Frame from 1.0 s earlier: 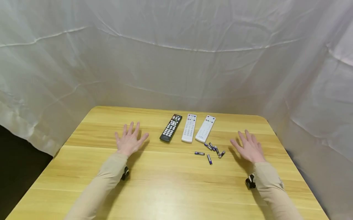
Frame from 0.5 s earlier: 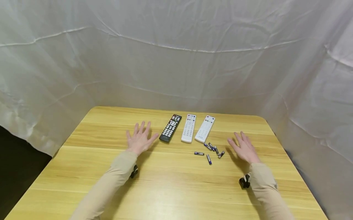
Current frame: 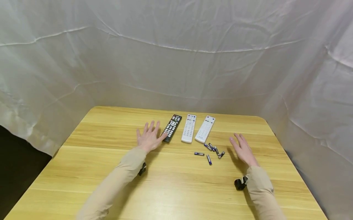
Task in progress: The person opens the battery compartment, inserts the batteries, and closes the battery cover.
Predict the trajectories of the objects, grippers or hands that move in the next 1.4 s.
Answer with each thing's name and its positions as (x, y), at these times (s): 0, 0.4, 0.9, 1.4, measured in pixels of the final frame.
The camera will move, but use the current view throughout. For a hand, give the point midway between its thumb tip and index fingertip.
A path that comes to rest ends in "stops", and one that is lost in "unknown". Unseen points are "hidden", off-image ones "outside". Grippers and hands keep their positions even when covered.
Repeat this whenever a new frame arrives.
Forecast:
left hand: (164, 127) (170, 124) (174, 123) (176, 124)

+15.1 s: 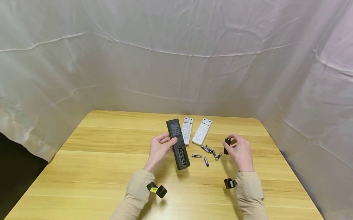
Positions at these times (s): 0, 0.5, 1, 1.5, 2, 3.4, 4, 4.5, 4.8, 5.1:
black battery cover: (227, 146) (232, 152) (233, 156) (234, 159) (235, 161) (235, 161) (234, 165) hidden hidden hidden
right hand: (227, 140) (232, 146) (233, 151) (233, 154) (235, 155) (234, 154) (230, 152) (222, 151) stops

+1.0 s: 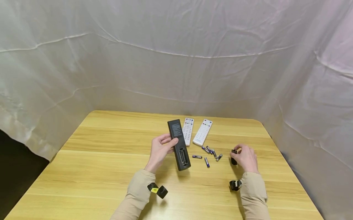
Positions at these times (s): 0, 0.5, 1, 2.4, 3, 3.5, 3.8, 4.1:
black battery cover: (234, 157) (235, 160) (235, 161) (235, 162) (235, 166) hidden hidden hidden
right hand: (233, 152) (234, 155) (235, 156) (234, 154) (231, 153) (223, 152) stops

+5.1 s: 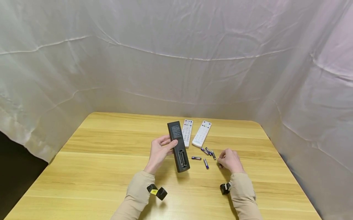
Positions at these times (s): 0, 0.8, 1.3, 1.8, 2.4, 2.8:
blue and silver battery: (220, 161) hidden hidden (224, 149) (220, 146) (211, 142)
right hand: (221, 160) (227, 147) (226, 147) (225, 146) (221, 144) (214, 143)

